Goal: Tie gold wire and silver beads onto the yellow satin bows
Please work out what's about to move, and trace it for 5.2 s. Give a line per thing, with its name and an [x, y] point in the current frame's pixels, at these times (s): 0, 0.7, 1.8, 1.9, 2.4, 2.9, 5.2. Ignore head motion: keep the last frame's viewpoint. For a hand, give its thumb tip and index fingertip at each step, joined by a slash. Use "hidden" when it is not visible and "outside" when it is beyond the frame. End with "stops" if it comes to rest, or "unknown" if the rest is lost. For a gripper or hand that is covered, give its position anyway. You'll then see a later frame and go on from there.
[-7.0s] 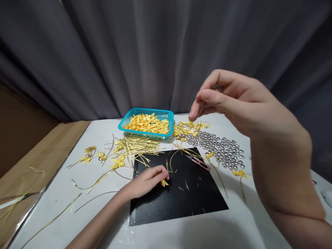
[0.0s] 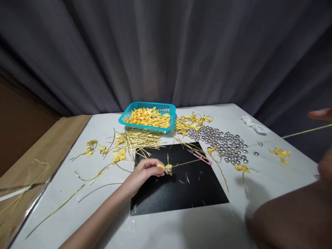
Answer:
yellow satin bow: [165, 168] [161, 161] [148, 153] [148, 153] [148, 156] [149, 155] [145, 150]
thin gold thread with needle: hidden [183, 172] [162, 149] [160, 150] [157, 168] [158, 168] [180, 163]
silver bead: [168, 171] [164, 170] [150, 164] [151, 164] [149, 164] [150, 166] [157, 164]
left hand: [165, 170]/[165, 174] [158, 159]/[159, 167] [145, 154]/[150, 164] [145, 155]/[150, 165] [145, 157]/[149, 170] [144, 157]/[149, 169] [143, 150]/[145, 160]

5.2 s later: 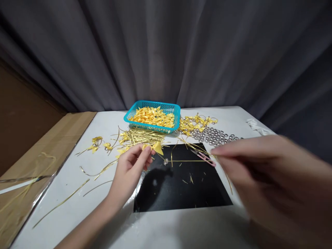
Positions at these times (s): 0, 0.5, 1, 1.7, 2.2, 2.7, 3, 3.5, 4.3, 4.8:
yellow satin bow: [153, 148] [152, 148] [160, 158] [160, 166] [158, 165] [158, 164] [158, 162] [155, 157] [156, 170] [156, 168]
thin gold thread with needle: [189, 161] [182, 158] [177, 162] [169, 169] [166, 166] [165, 166] [163, 165] hidden hidden hidden
silver bead: [166, 162] [161, 163] [159, 162] [166, 170] [174, 178] [173, 179] hidden hidden hidden hidden
left hand: [151, 148]/[153, 158] [151, 147]/[152, 159] [158, 154]/[155, 170] [157, 162]/[155, 183] [154, 162]/[154, 182] [154, 162]/[156, 182] [153, 163]/[154, 182] [147, 170]/[155, 167] [152, 187]/[153, 176] [148, 201]/[160, 178]
right hand: [226, 169]/[219, 170] [194, 143]/[188, 143] unknown

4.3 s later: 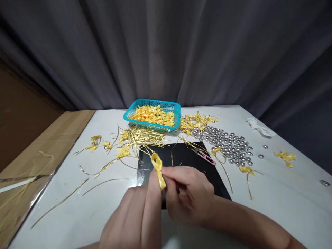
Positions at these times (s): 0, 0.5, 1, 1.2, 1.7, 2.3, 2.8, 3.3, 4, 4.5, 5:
yellow satin bow: [158, 169] [158, 167] [159, 163] [158, 162] [153, 155] [156, 157] [154, 154] [159, 158] [162, 162] [168, 165] [170, 157]
thin gold thread with needle: hidden hidden hidden hidden hidden hidden hidden hidden [166, 159] [174, 159] [214, 144]
left hand: [155, 186]/[155, 176] [151, 201]/[163, 178] [154, 196]/[171, 175] [150, 197]/[168, 173] [145, 183]/[158, 167] [146, 184]/[158, 170] [145, 176]/[155, 164] [150, 179]/[161, 167] [150, 182]/[164, 173] [157, 182]/[170, 174] [162, 171]/[170, 163]
right hand: [167, 175]/[158, 173] [162, 174]/[160, 172] [162, 172]/[160, 173] [157, 169]/[160, 168] [146, 171]/[152, 165] [154, 165]/[153, 173] [162, 154]/[161, 152] [164, 155]/[163, 159] [170, 154]/[169, 162] [182, 151]/[178, 162] [260, 100]/[271, 107]

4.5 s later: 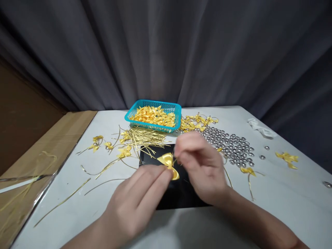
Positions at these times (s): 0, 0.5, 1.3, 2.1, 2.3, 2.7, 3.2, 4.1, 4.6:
yellow satin bow: [169, 165] [171, 157] [172, 160] [157, 157] [156, 154] [149, 145] [159, 151] [158, 154] [155, 153]
thin gold thread with needle: [175, 159] [214, 144] [217, 149] [192, 149] [186, 149] [173, 149] [177, 151] [185, 155] [164, 155]
silver bead: hidden hidden hidden [160, 162] [159, 164] [152, 151] [157, 157] [160, 159] [156, 160]
left hand: [158, 182]/[171, 174] [163, 171]/[171, 163] [164, 180]/[175, 170] [156, 158]/[146, 163] [154, 160]/[144, 164] [147, 149]/[138, 153] [154, 154]/[154, 150] [157, 160]/[151, 159] [154, 161]/[142, 159]
right hand: [183, 151]/[179, 162] [258, 101]/[269, 109] [289, 95]/[304, 108] [182, 160]/[176, 168] [180, 159]/[176, 168] [200, 143]/[197, 156] [176, 158]/[171, 165] [247, 126]/[245, 139] [173, 167]/[165, 177]

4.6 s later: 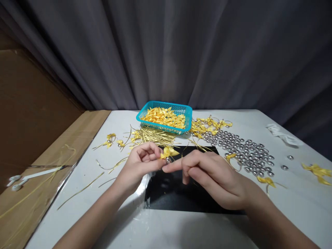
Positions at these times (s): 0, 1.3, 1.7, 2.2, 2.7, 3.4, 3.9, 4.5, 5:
yellow satin bow: [168, 153] [164, 153] [167, 153] [171, 156] [171, 155] [165, 149] [163, 149] [164, 149] [162, 148]
thin gold thread with needle: [179, 155] hidden [176, 160] [199, 155] [198, 153] [174, 154] [178, 149] [185, 148] [168, 167]
silver bead: [169, 160] [172, 156] [168, 160] [169, 160] [168, 160] [163, 155] stops
left hand: [167, 161]/[155, 158] [165, 160]/[163, 156] [163, 154]/[162, 155] [165, 154]/[165, 155] [163, 155]/[164, 155] [160, 154]/[159, 153] [158, 152]/[157, 152] [154, 151]/[157, 151] [156, 150]/[155, 150]
right hand: [188, 167]/[180, 176] [176, 151]/[179, 162] [180, 145]/[181, 156] [234, 125]/[231, 133] [225, 142]/[221, 149] [176, 156]/[181, 163] [190, 153]/[188, 156] [199, 152]/[220, 166] [170, 154]/[182, 168]

